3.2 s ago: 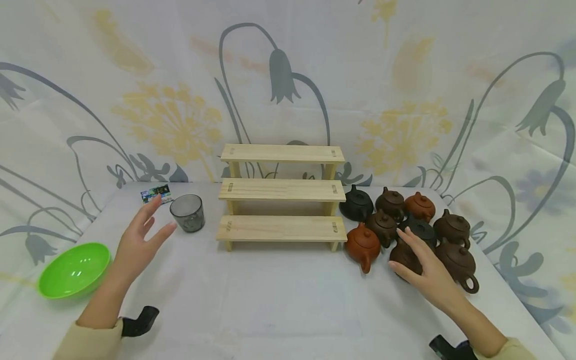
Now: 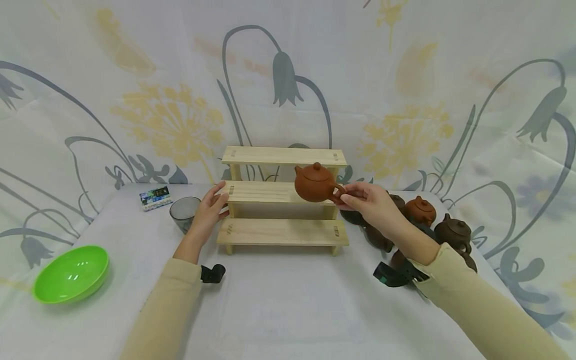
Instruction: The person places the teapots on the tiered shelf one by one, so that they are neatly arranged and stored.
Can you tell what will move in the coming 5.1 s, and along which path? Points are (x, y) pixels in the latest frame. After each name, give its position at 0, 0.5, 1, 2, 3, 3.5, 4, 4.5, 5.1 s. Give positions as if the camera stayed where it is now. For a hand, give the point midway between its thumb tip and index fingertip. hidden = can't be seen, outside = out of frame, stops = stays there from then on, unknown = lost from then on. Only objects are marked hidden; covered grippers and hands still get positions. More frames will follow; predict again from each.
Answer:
red-brown clay teapot: (315, 183) (286, 164) (267, 147) (252, 143) stops
right hand: (342, 195) (311, 175) (277, 163) (250, 160) (320, 179) (350, 196) (375, 219) (402, 241) (426, 263)

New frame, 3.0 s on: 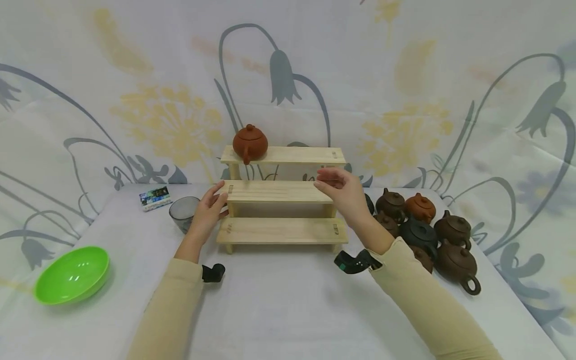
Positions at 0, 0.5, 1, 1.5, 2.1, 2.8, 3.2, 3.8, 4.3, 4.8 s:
round brown clay teapot: (419, 260) (419, 260) (419, 260) (419, 260) (419, 260) (419, 260) (410, 267) (397, 257) (374, 236) (344, 209)
right hand: (318, 177) (348, 194) (375, 217) (402, 239) (426, 260) (427, 286) (413, 288) (400, 275) (377, 254) (348, 229)

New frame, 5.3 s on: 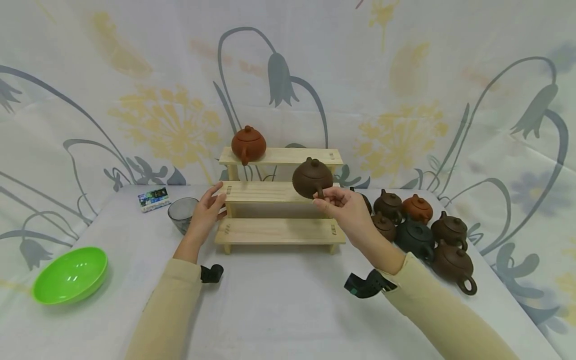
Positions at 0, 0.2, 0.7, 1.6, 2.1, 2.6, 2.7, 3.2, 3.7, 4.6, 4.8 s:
round brown clay teapot: (312, 178) (303, 166) (289, 148) (283, 145) stops
right hand: (316, 198) (307, 185) (291, 162) (294, 163) (323, 175) (349, 189) (353, 193) (368, 220) (384, 238) stops

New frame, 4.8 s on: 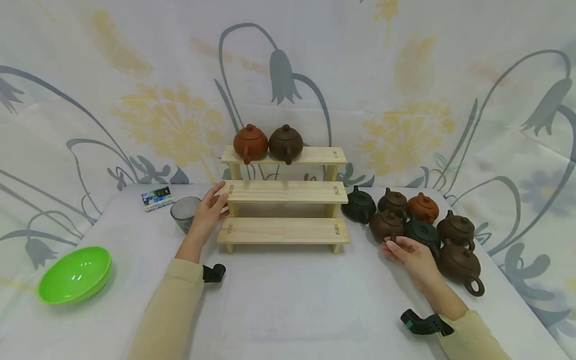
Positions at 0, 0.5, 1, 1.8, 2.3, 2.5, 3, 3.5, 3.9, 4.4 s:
small dark brown clay teapot: (386, 226) (384, 208) (367, 181) (335, 153) (324, 146) stops
right hand: (387, 240) (386, 226) (372, 199) (341, 169) (331, 159) (327, 157) (335, 163) (351, 182) (363, 200) (370, 216)

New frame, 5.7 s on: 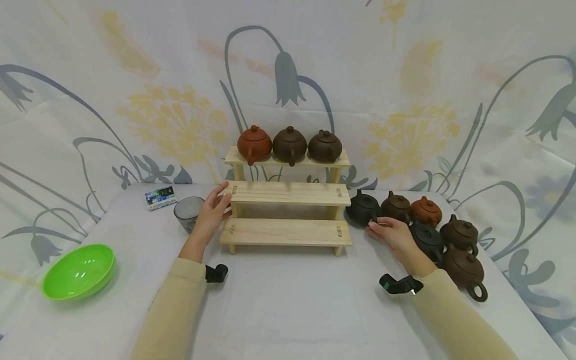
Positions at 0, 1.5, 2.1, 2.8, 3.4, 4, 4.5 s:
black clay teapot: (363, 209) (337, 200) (308, 200) (279, 191) (263, 187) stops
right hand: (372, 221) (352, 221) (323, 220) (289, 209) (266, 204) (265, 208) (296, 216)

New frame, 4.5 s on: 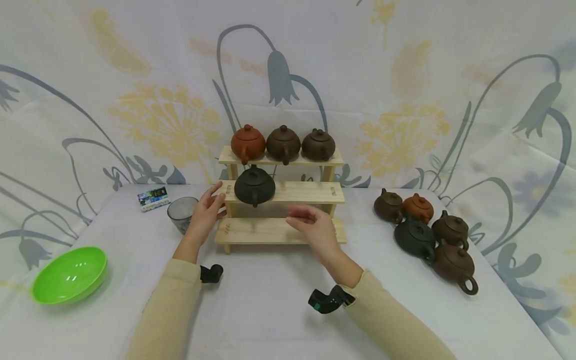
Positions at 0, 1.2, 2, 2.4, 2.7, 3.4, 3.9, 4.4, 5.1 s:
dark green-black clay teapot: (414, 237) (414, 237) (414, 237) (415, 237) (412, 240) (404, 238) (389, 225) (359, 213) (312, 197)
right hand: (291, 214) (368, 228) (413, 245) (425, 253) (413, 256) (402, 251) (391, 243) (366, 235) (320, 218)

